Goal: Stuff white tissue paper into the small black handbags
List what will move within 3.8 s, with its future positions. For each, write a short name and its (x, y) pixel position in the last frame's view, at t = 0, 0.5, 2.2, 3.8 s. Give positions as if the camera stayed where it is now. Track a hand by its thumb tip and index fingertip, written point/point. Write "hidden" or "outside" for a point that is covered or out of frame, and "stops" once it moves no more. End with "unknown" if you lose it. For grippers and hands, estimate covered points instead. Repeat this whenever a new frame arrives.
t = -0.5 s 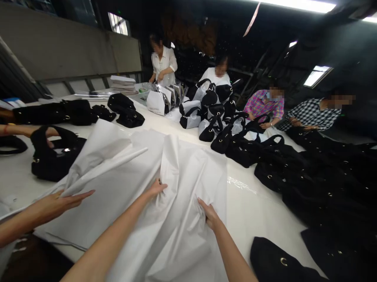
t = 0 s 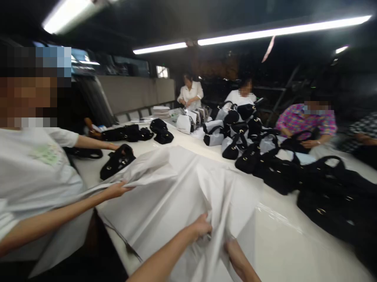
white tissue paper sheet: (215, 219) (232, 215) outside hidden
left hand: (210, 233)/(214, 216) (242, 255)/(244, 224) outside unknown
right hand: (219, 223)/(215, 222) (244, 245)/(235, 226) unknown

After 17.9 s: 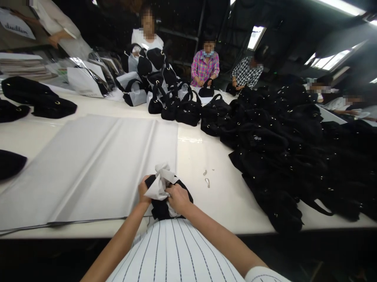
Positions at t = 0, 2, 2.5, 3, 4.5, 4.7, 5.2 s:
white tissue paper sheet: (163, 185) hidden hidden (164, 203) (151, 199) (153, 199) (156, 196)
small black handbag: (168, 200) (163, 195) (160, 197) (164, 199) (154, 201) (154, 202) (159, 204)
left hand: (156, 176)/(157, 175) (176, 192)/(180, 194) unknown

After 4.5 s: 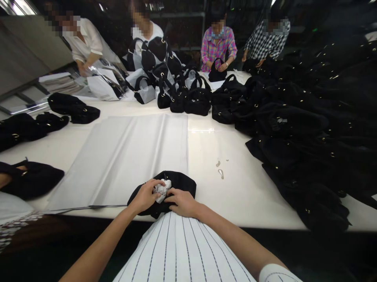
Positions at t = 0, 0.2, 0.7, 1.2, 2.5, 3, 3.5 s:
white tissue paper sheet: (162, 190) (164, 190) (167, 188) (170, 195) (199, 182) hidden hidden
small black handbag: (165, 192) (165, 193) (170, 194) (167, 193) (199, 186) (199, 181) (201, 181)
left hand: (158, 194)/(165, 186) (159, 194)/(166, 187) (161, 197)/(168, 189) (168, 198)/(178, 192) (185, 182)/(185, 173) (190, 193)/(193, 183) (195, 190)/(198, 175)
right hand: (172, 206)/(166, 202) (172, 205)/(168, 204) (179, 196)/(167, 200) (186, 202)/(179, 200) (229, 178)/(223, 176) (200, 191)/(197, 187) (201, 178)/(201, 177)

